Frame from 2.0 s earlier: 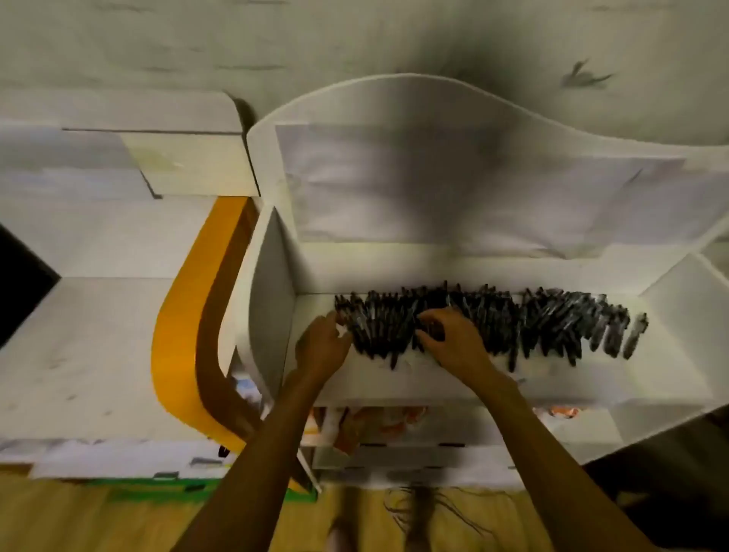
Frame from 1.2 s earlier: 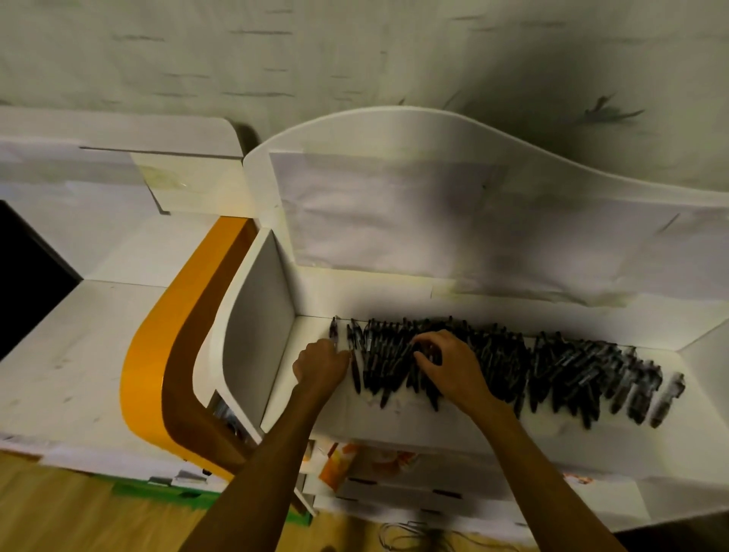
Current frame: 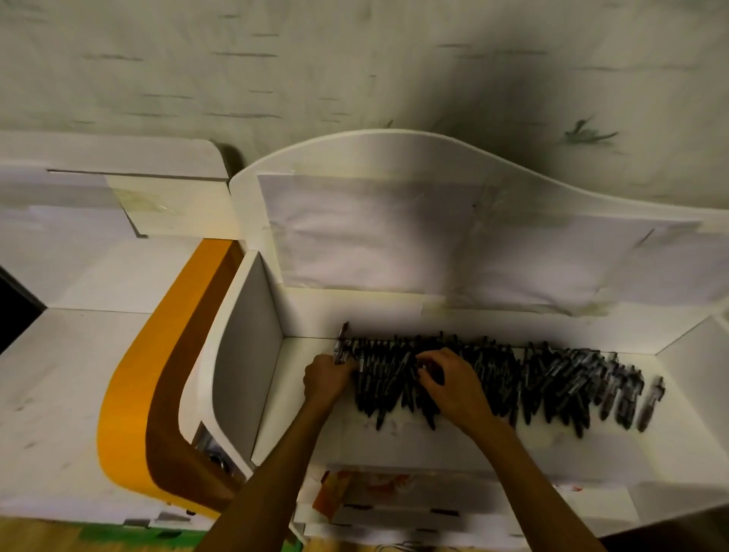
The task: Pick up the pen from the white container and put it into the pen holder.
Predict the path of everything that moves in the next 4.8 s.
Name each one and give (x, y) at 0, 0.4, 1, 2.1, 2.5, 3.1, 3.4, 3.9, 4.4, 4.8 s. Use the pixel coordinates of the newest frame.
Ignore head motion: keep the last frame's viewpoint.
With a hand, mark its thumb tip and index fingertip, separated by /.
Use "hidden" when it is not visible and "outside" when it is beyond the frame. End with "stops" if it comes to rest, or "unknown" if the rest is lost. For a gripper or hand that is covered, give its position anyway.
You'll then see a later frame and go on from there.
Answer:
bunch of black pens: (341, 345) (315, 345) (312, 342) (330, 359) (189, 416) outside outside outside outside outside
left hand: (355, 360)/(343, 373) (330, 357)/(329, 364) (328, 365)/(323, 370) (362, 367)/(345, 383) (251, 414)/(232, 466) outside outside outside outside outside
right hand: (419, 368)/(416, 356) (422, 365)/(418, 352) (419, 370)/(416, 354) (398, 367)/(395, 356) (314, 381)/(311, 361) outside outside outside outside outside

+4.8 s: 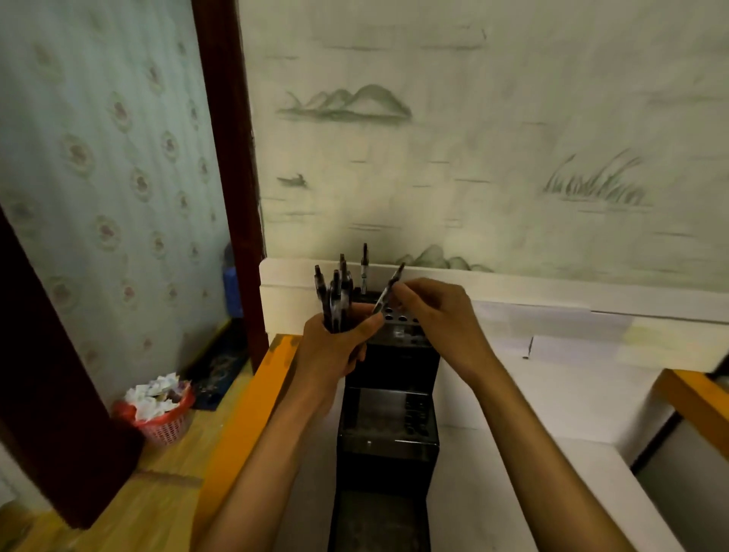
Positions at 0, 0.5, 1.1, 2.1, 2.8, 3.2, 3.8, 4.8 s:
bunch of black pens: (334, 300) (310, 288) (300, 291) (325, 286) (306, 291) (310, 291) (329, 289) (323, 289)
black pen: (387, 290) (407, 257) (377, 266) stops
black pen: hidden hidden (332, 277) (366, 274) (395, 254) (389, 267) stops
black pen: hidden hidden hidden hidden (327, 284) (339, 276) (364, 275) (413, 256)
left hand: (378, 314)/(375, 312) (336, 299)/(332, 308) (331, 301)/(334, 304) (356, 292)/(364, 294) (333, 308)/(329, 315) (333, 300)/(343, 299) (353, 299)/(364, 298) (344, 307)/(338, 319)
right hand: (397, 282)/(387, 293) (417, 238)/(413, 243) (374, 262)/(376, 263) (373, 269)/(367, 272) (401, 235)/(402, 232) (390, 262)/(391, 260) (382, 263)/(377, 268) (422, 233)/(421, 231)

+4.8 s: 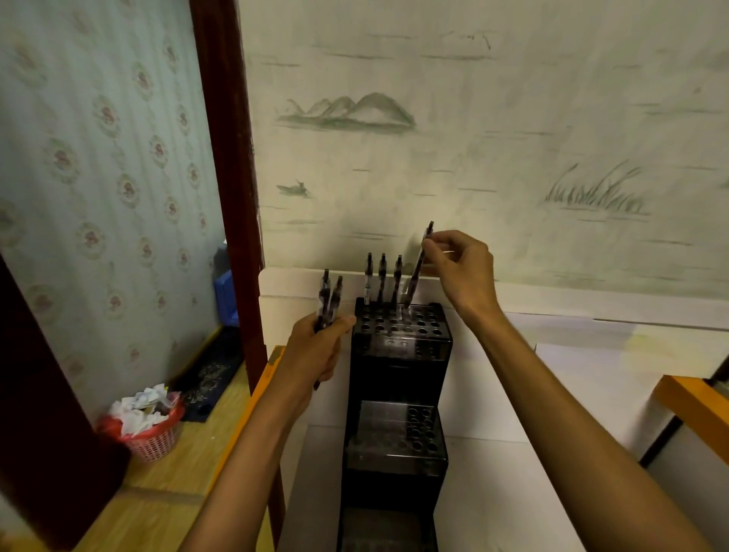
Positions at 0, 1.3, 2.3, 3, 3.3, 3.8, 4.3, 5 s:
bunch of black pens: (327, 300) (355, 288) hidden hidden hidden hidden hidden hidden
black pen: (418, 265) (410, 280) stops
black pen: hidden (382, 283) (430, 267) (423, 282) stops
black pen: hidden hidden (343, 279) (366, 281) (395, 281) (413, 273) (442, 263) (438, 284)
left hand: (349, 318)/(343, 331) (369, 305)/(380, 301) (341, 297)/(350, 299) (360, 301)/(366, 303) (383, 302)/(386, 297) (377, 306)/(377, 295) (375, 322)/(368, 297) (367, 332)/(365, 308)
right hand: (427, 242)/(426, 240) (396, 272)/(388, 275) (437, 248)/(432, 244) (432, 270)/(430, 267) (413, 276)/(405, 273) (421, 262)/(418, 262) (447, 242)/(448, 240) (439, 280)/(438, 278)

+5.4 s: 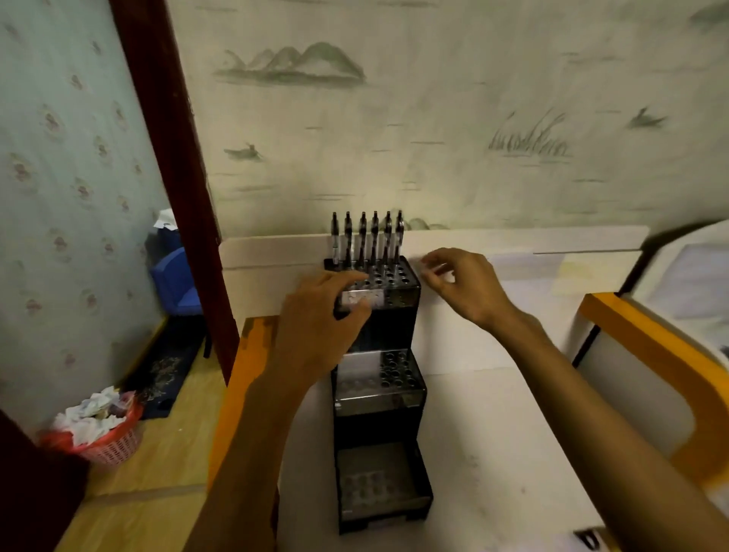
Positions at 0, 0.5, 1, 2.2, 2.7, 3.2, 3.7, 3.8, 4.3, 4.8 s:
bunch of black pens: hidden hidden hidden hidden hidden (657, 372) (656, 362) (667, 363) (667, 369) (657, 354)
left hand: (367, 300)/(363, 276) (551, 359)/(542, 328) outside (709, 385)/(700, 386) (691, 381)/(682, 392) (677, 380)/(657, 385) (669, 371)/(664, 378) (683, 367)/(678, 381) (683, 379)/(670, 384) (674, 369)/(675, 369)
right hand: (421, 272)/(421, 263) (580, 350)/(574, 331) outside outside outside outside outside stops

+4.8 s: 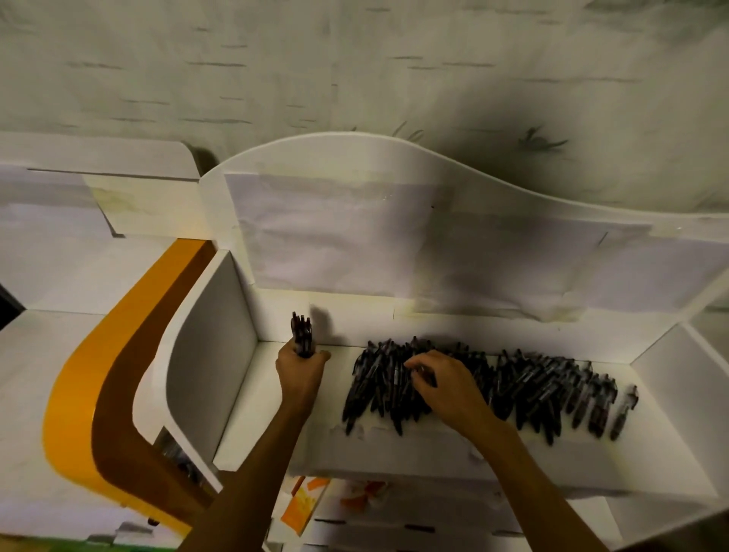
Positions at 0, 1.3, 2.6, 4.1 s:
bunch of black pens: (302, 336) (292, 309) outside outside
left hand: (325, 358)/(315, 358) (306, 325)/(302, 345) outside outside
right hand: (413, 371)/(404, 363) (372, 338)/(362, 325) outside outside

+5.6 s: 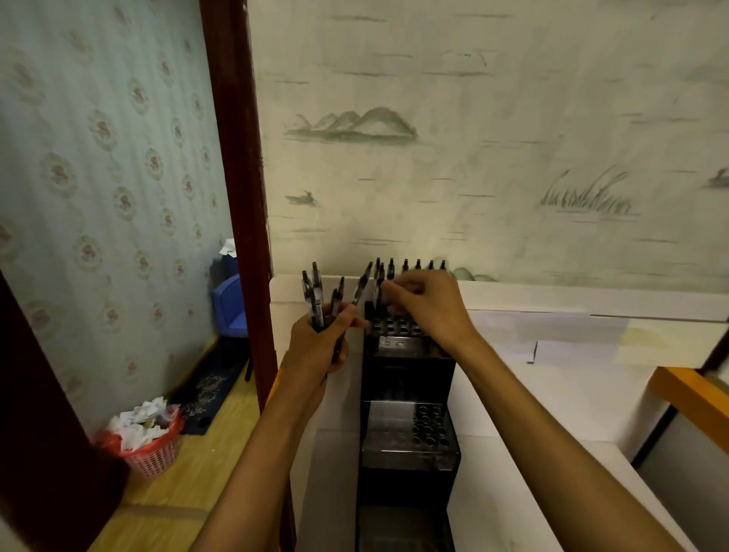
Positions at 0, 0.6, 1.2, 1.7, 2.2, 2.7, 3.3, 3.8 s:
bunch of black pens: (318, 298) (322, 304) (305, 299) (314, 298) (344, 299) (312, 305) (319, 303) (329, 300)
black pen: (361, 286) (401, 282) (392, 278) (394, 285) stops
black pen: hidden (343, 303) (337, 292) (358, 289) (388, 292) (413, 265) (407, 279) (405, 285)
black pen: hidden hidden hidden hidden hidden (339, 291) (348, 283) (368, 290)
left hand: (349, 307)/(355, 307) (351, 309)/(353, 324) (331, 308)/(335, 304) (345, 309)/(351, 305) (371, 310)/(375, 312) (339, 308)/(351, 310) (340, 304)/(348, 308) (351, 307)/(362, 308)
right hand: (384, 282)/(383, 292) (418, 263)/(413, 270) (396, 268)/(395, 265) (398, 278)/(398, 289) (398, 281)/(390, 284) (419, 253)/(415, 251) (408, 271)/(407, 268) (404, 284)/(404, 295)

